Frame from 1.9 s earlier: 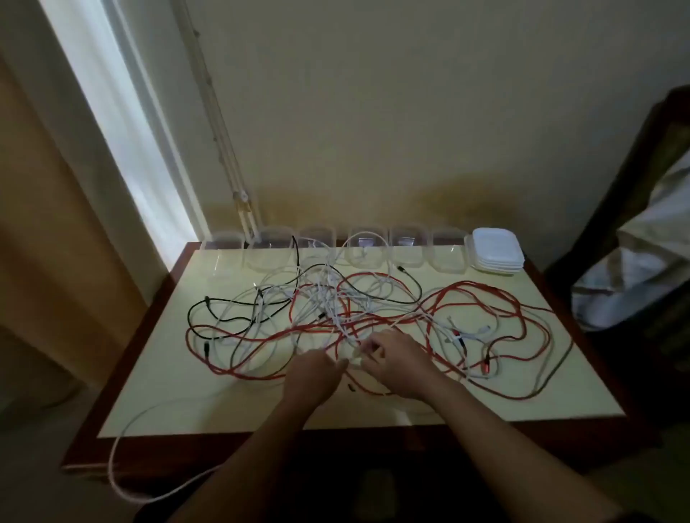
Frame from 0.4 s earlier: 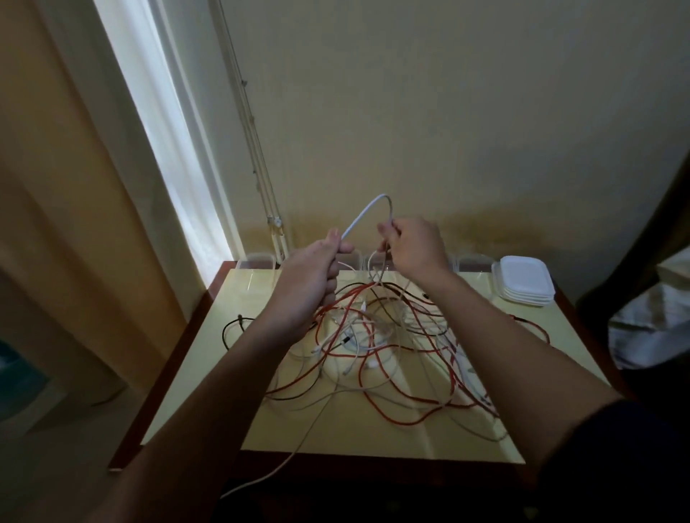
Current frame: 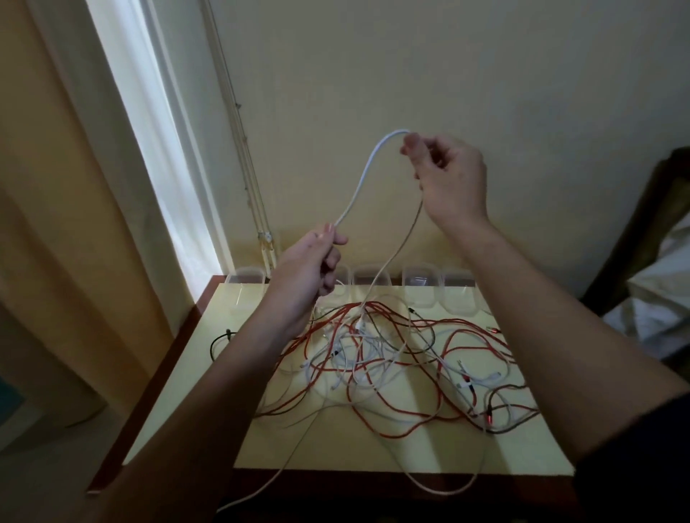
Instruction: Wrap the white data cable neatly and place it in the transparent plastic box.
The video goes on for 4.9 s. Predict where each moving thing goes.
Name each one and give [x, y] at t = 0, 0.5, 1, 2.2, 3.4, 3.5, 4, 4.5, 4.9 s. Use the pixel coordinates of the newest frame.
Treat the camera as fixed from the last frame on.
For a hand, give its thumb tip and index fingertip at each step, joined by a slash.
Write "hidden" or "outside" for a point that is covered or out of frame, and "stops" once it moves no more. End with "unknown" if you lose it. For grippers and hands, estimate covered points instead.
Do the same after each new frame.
white data cable: [390, 135] [350, 264] [355, 318] [359, 269] [350, 298] [367, 312] [369, 310] [364, 316] [312, 264]
left hand: [328, 228]/[345, 245] [293, 233]/[280, 241] [304, 243]/[317, 240] [336, 259]/[334, 282] [360, 273]/[358, 306] [364, 279]/[358, 298] [362, 260]/[377, 274] [365, 269]/[388, 269] [279, 219]/[297, 222]
right hand: [409, 130]/[403, 152] [395, 295]/[406, 308] [380, 317]/[378, 327] [368, 262]/[376, 281] [362, 286]/[379, 298] [362, 273]/[383, 286] [373, 260]/[384, 290] [374, 268]/[394, 290] [429, 288]/[437, 319]

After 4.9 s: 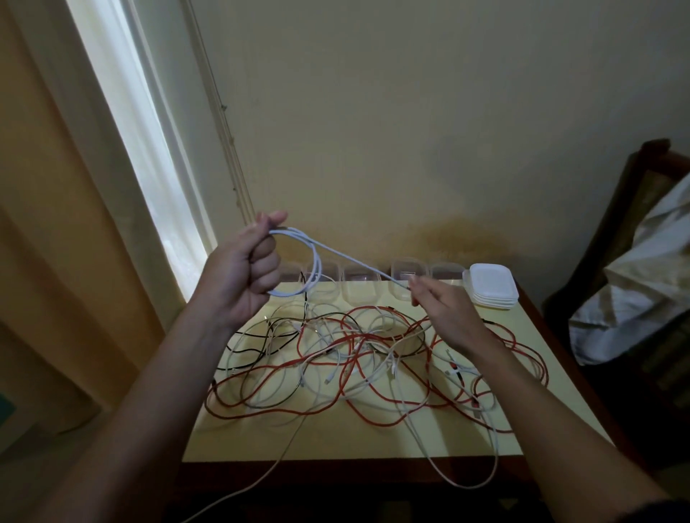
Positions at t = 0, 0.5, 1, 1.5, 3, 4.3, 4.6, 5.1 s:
white data cable: [300, 259] [290, 255] [294, 246] [322, 191] [361, 294] [374, 310] [363, 307] [288, 262]
left hand: [266, 216]/[283, 219] [265, 235]/[280, 220] [278, 232]/[297, 215] [303, 222]/[319, 202] [339, 247]/[372, 256] [360, 275]/[377, 264] [338, 261]/[365, 263] [249, 230]/[270, 221]
right hand: [413, 279]/[421, 309] [396, 288]/[388, 288] [414, 211]/[414, 203] [436, 139]/[444, 133] [381, 257]/[362, 268] [388, 267]/[368, 270] [387, 269]/[376, 285] [423, 308]/[433, 324]

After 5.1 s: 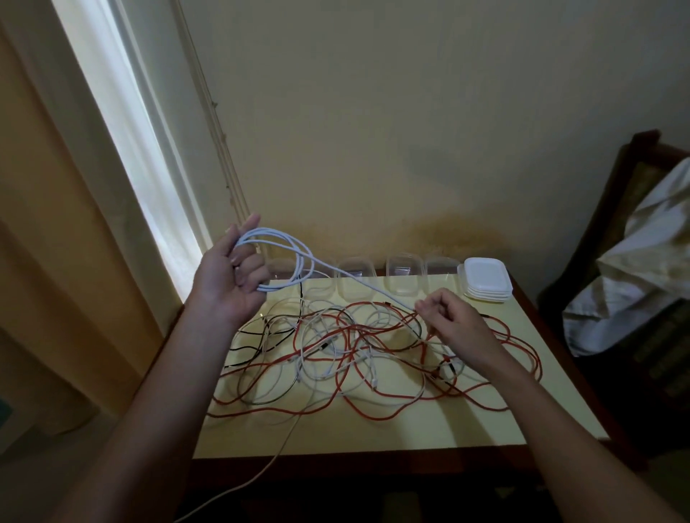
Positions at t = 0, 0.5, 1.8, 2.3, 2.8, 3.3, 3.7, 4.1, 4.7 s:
white data cable: [280, 259] [336, 270] [341, 316] [340, 310] [330, 305] [348, 317] [353, 320] [346, 318] [315, 294]
left hand: [241, 227]/[261, 217] [320, 254]/[320, 232] [330, 270]/[347, 278] [319, 264]/[341, 268] [308, 266]/[327, 265] [329, 278]/[344, 277] [330, 276]/[343, 277] [325, 274]/[340, 275] [288, 246]/[295, 250]
right hand: [416, 302]/[426, 318] [356, 327]/[374, 340] [401, 354]/[402, 353] [422, 346]/[412, 347] [415, 329]/[403, 322] [421, 316]/[412, 312] [383, 316]/[363, 309] [349, 358]/[348, 327] [403, 356]/[393, 356]

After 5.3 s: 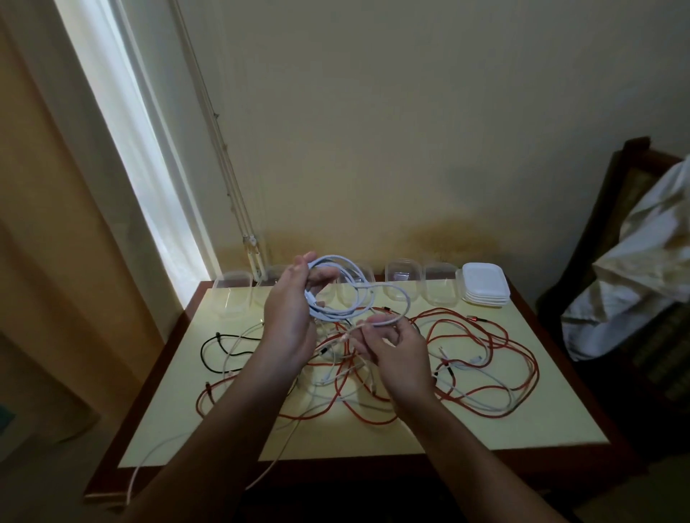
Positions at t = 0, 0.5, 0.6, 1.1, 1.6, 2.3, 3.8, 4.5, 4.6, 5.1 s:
white data cable: [341, 289] [345, 286] [343, 284] [356, 292] [360, 337] [361, 337] [333, 312] [336, 350] [338, 351] [342, 348]
left hand: [300, 258]/[319, 255] [298, 260]/[316, 253] [300, 262]/[315, 252] [323, 276]/[332, 266] [351, 305]/[357, 315] [352, 305]/[360, 318] [321, 287]/[339, 279] [331, 318]/[321, 332] [333, 324]/[327, 330] [336, 306]/[322, 327]
right hand: [367, 327]/[368, 323] [359, 324]/[343, 309] [352, 312]/[338, 305] [349, 309]/[337, 300] [358, 328]/[352, 329] [351, 351]/[340, 328] [371, 362]/[369, 370] [423, 362]/[408, 357] [428, 364]/[411, 357] [425, 369]/[416, 372]

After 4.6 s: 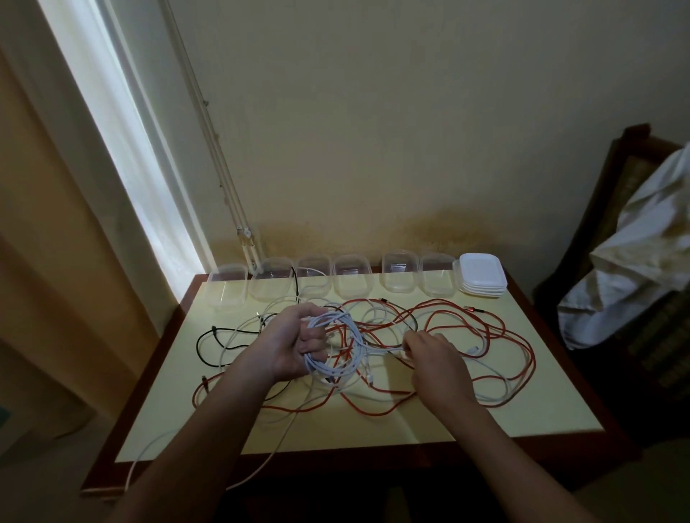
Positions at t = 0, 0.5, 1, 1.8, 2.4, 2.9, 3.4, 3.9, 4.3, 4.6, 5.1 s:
white data cable: [334, 344] [338, 340] [346, 309] [357, 329] [337, 315] [322, 305] [267, 286] [234, 281] [226, 289] stops
left hand: [329, 317]/[323, 323] [332, 299]/[317, 320] [316, 278]/[317, 307] [340, 293]/[347, 317] [309, 275]/[305, 294] [285, 284]/[294, 314] [221, 288]/[238, 303] [232, 294]/[198, 286] stops
right hand: [425, 355]/[408, 348] [422, 361]/[413, 364] [361, 341]/[359, 333] [360, 337]/[353, 322] [380, 329]/[377, 346] [353, 307]/[343, 303] [284, 275]/[277, 277] [237, 262]/[235, 262] [228, 271]/[226, 269] [215, 282]/[224, 274] [217, 295]/[221, 272]

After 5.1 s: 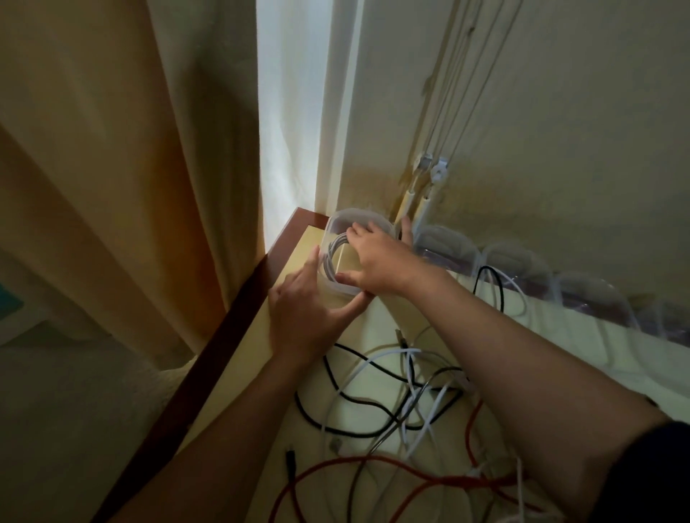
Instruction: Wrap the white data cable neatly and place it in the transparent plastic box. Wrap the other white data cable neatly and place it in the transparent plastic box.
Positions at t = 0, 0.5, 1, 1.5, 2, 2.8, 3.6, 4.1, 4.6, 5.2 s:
white data cable: [341, 259] [368, 267] stops
left hand: [370, 289]/[315, 244] [442, 351]/[371, 266] outside outside unknown
right hand: [335, 267]/[347, 224] [457, 320]/[455, 271] outside outside outside outside unknown

